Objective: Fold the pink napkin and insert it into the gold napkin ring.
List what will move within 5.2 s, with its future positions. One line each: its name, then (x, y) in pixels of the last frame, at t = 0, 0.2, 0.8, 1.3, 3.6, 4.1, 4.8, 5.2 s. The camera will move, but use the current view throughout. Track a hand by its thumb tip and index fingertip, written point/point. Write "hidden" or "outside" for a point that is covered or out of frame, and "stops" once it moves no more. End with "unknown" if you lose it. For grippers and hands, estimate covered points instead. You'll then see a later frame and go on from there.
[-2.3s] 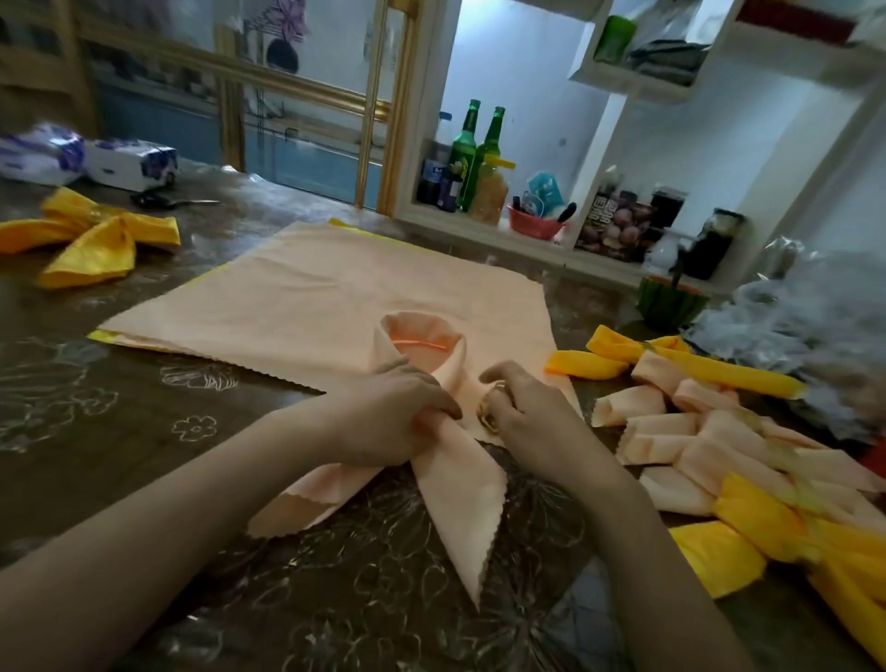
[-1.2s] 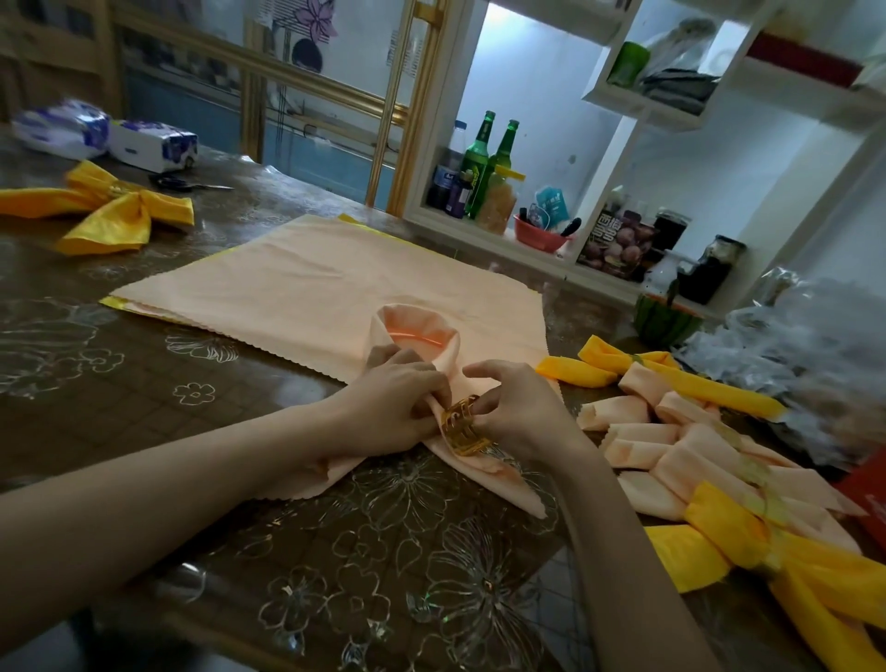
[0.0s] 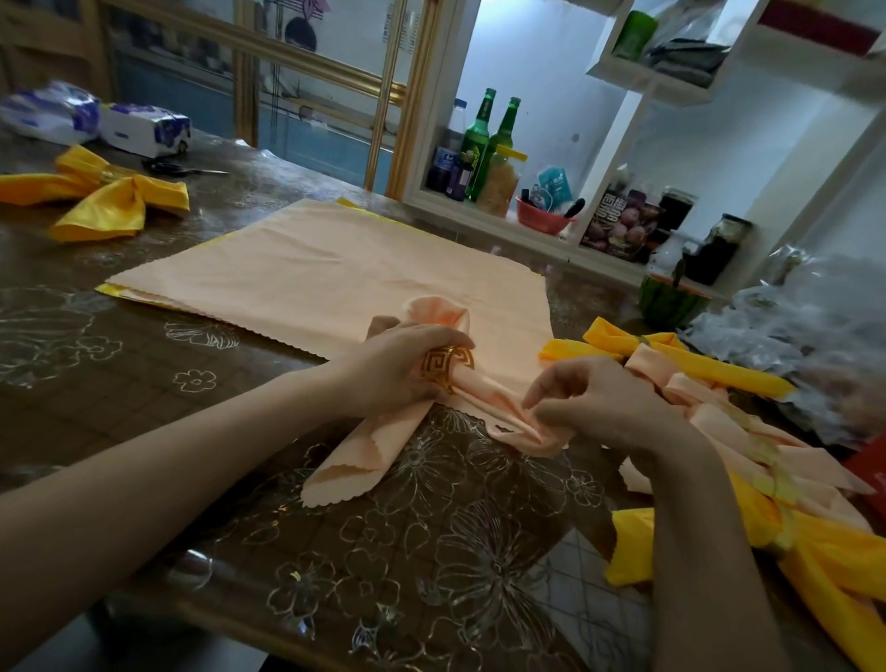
pink cloth napkin: (457, 385) (466, 384) (437, 384) (438, 368) (491, 333) (493, 343) (501, 350) (493, 339)
gold napkin ring: (446, 366) (448, 357) (451, 380) (466, 367) (513, 330) (487, 324) stops
left hand: (447, 384)/(478, 338) (447, 379)/(479, 332) (452, 283)/(457, 251) (452, 329)/(455, 325) unknown
right hand: (523, 404)/(515, 398) (533, 339)/(530, 346) (461, 369)/(455, 383) (483, 356)/(467, 351) (541, 345)/(535, 319) (519, 336)/(544, 294) (545, 312)/(529, 323) (519, 318)/(489, 343)

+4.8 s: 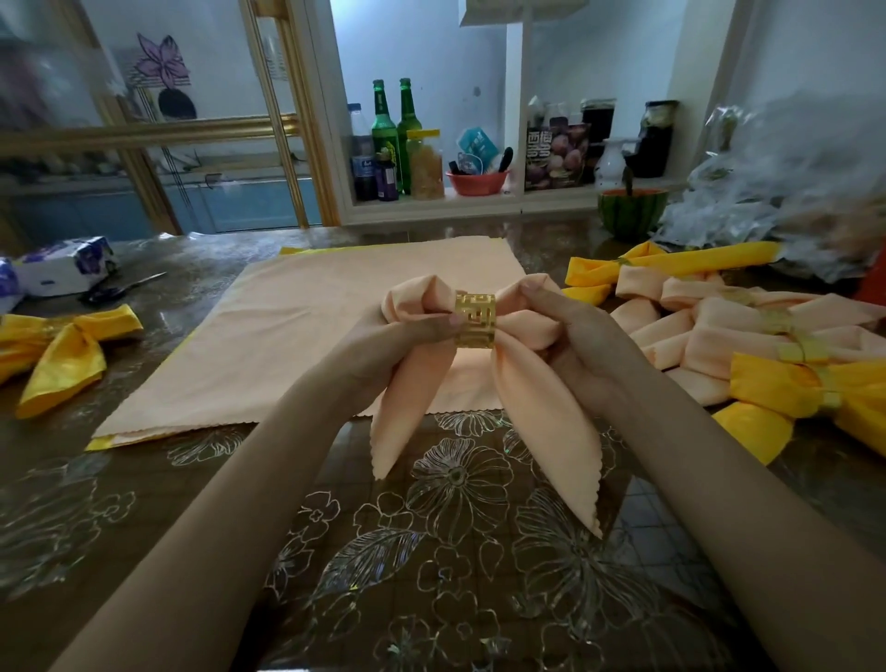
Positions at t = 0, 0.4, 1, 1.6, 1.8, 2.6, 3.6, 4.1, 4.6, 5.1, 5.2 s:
pink cloth napkin: (491, 339) (480, 336) (303, 386) (24, 403) (8, 404) (10, 384) (19, 396) stops
gold napkin ring: (475, 320) (470, 318) (279, 363) outside outside outside stops
pink cloth napkin: (332, 316) (332, 316) (332, 316) (332, 316) (332, 316) (332, 316) (373, 310) (390, 373) (363, 457) (347, 449) (345, 441)
left hand: (463, 322)/(456, 315) (456, 311)/(456, 314) (276, 350)/(263, 354) outside outside (7, 385)/outside (417, 354)/(439, 346) (296, 346)/(311, 373) (225, 400)/(230, 390) (275, 447)/(259, 410) (274, 433)/(258, 400)
right hand: (517, 284)/(507, 299) (495, 303)/(478, 335) (272, 352)/(300, 366) outside/(49, 388) outside/(58, 374) (176, 373)/(155, 372) (436, 350)/(445, 345) (516, 346)/(497, 345) (469, 368)/(476, 356) (384, 466)/(385, 419) (379, 449)/(383, 407)

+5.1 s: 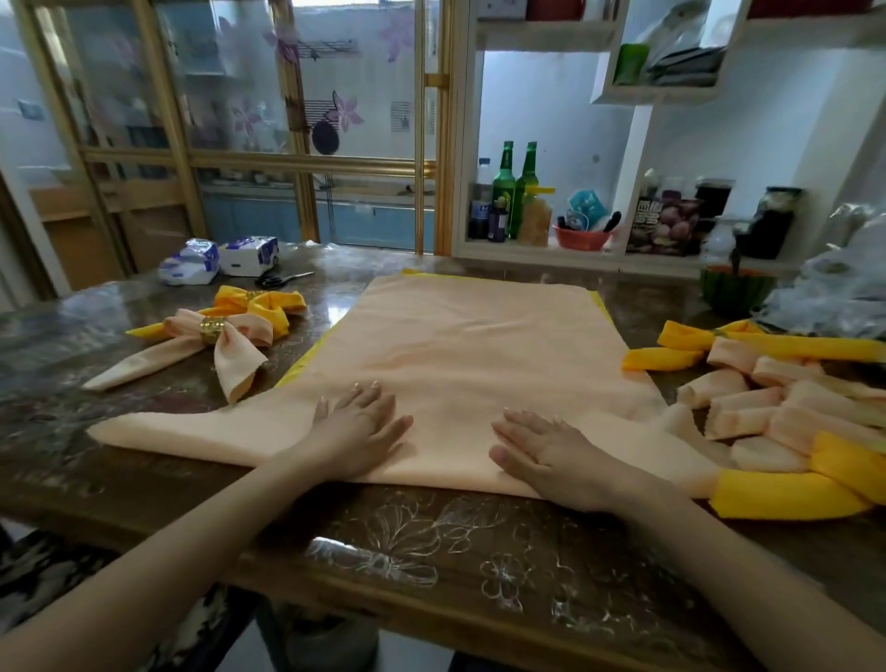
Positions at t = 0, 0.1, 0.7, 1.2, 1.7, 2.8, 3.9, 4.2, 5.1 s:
pink cloth napkin: (450, 436) (448, 430) (452, 418) (463, 483) (475, 470) (455, 471) (493, 479) (401, 464) (440, 440)
left hand: (405, 418)/(391, 389) (405, 407)/(391, 381) (390, 428)/(413, 403) (439, 479)/(417, 424) (448, 434)/(443, 395) (600, 520)/(542, 431) (493, 463)/(496, 410) (249, 486)/(235, 437) (413, 369)/(401, 363)
right hand: (490, 450)/(488, 418) (486, 437)/(487, 408) (521, 463)/(489, 418) (510, 494)/(499, 444) (508, 461)/(503, 418) (761, 505)/(760, 507) (502, 464)/(486, 422) (422, 497)/(422, 440) (474, 374)/(499, 371)

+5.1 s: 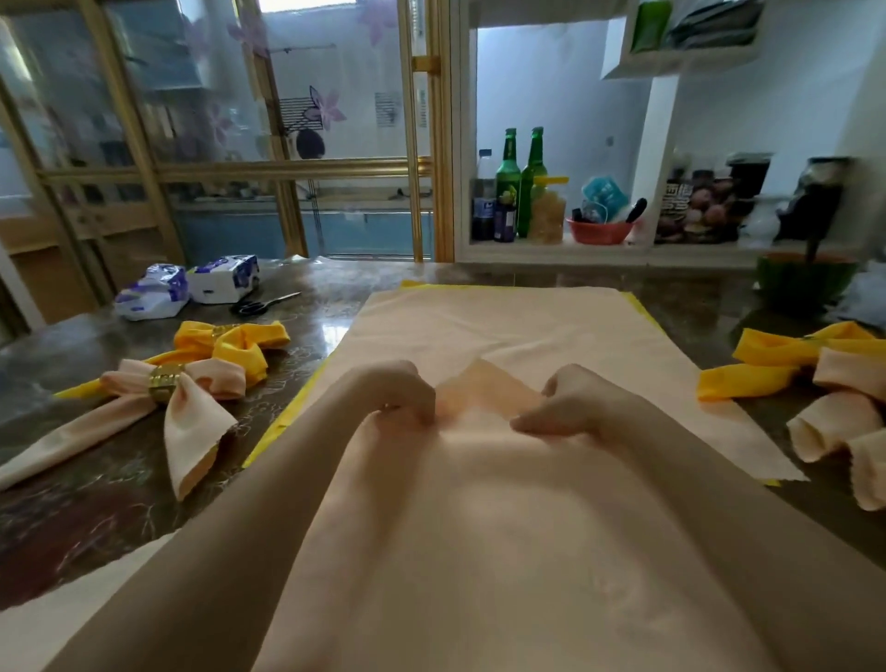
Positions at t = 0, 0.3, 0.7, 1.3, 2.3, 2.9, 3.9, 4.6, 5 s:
pink cloth napkin: (478, 533) (478, 526) (485, 532) (498, 545) (490, 542) (499, 546) (490, 557) (483, 565) (483, 563)
left hand: (428, 420)/(412, 414) (440, 399)/(431, 404) (448, 408)/(445, 386) (528, 491)/(484, 428) (417, 402)/(439, 403) (454, 399)/(455, 400) (466, 418)/(452, 417) (466, 445)/(462, 435) (466, 442)/(461, 424)
right hand: (510, 423)/(540, 414) (522, 406)/(544, 412) (516, 409)/(530, 406) (511, 402)/(522, 400) (544, 406)/(523, 407) (519, 412)/(518, 405) (507, 423)/(502, 419) (501, 437)/(496, 437) (520, 447)/(514, 438)

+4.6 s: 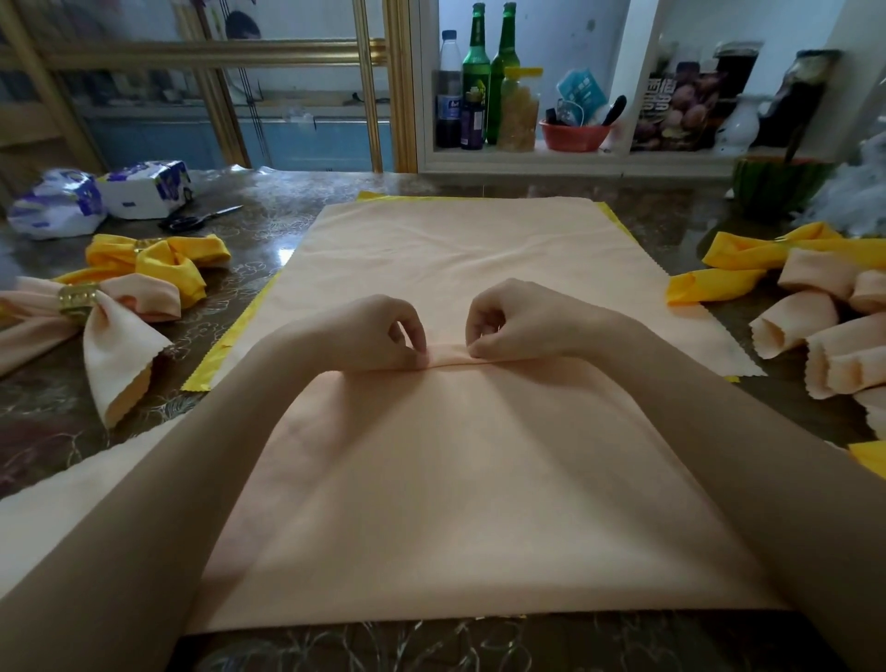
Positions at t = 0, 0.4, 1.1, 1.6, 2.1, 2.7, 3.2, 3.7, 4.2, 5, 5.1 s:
pink cloth napkin: (450, 471) (450, 470) (451, 467) (460, 488) (461, 480) (448, 496) (462, 486) (459, 520) (470, 530) (486, 581) (487, 589)
left hand: (431, 357)/(426, 346) (431, 354)/(425, 335) (431, 367)/(414, 348) (436, 405)/(410, 385) (428, 399)/(405, 381) (394, 415)/(390, 412) (384, 412)/(390, 401) (385, 442)/(380, 431) (389, 478)/(381, 461) (380, 590)/(393, 577) (364, 627)/(399, 597)
right hand: (468, 347)/(463, 347) (488, 356)/(481, 346) (472, 368)/(472, 352) (516, 379)/(493, 372) (500, 392)/(495, 392) (517, 444)/(501, 427) (535, 416)/(527, 405) (552, 464)/(535, 447) (561, 479)/(553, 462) (604, 560)/(573, 534) (607, 583)/(553, 537)

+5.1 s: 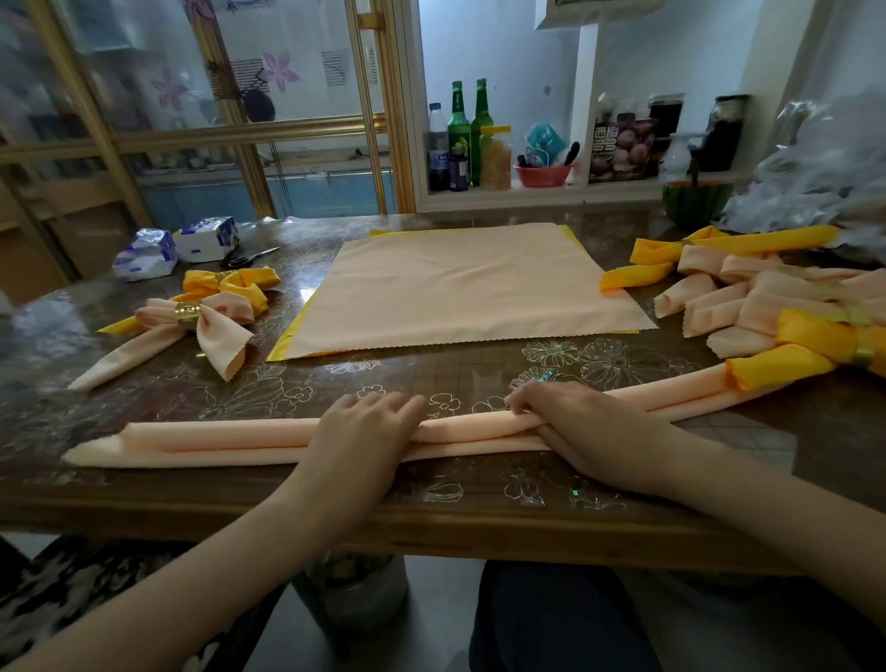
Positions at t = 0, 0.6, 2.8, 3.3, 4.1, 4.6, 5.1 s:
pink cloth napkin: (464, 432) (457, 448) (443, 340) (458, 358) (483, 386) (476, 383) (488, 382)
left hand: (396, 466)/(415, 438) (425, 475)/(412, 458) (403, 357)/(397, 356) unknown
right hand: (528, 419)/(499, 401) (514, 509)/(521, 439) (463, 386)/(470, 367) unknown

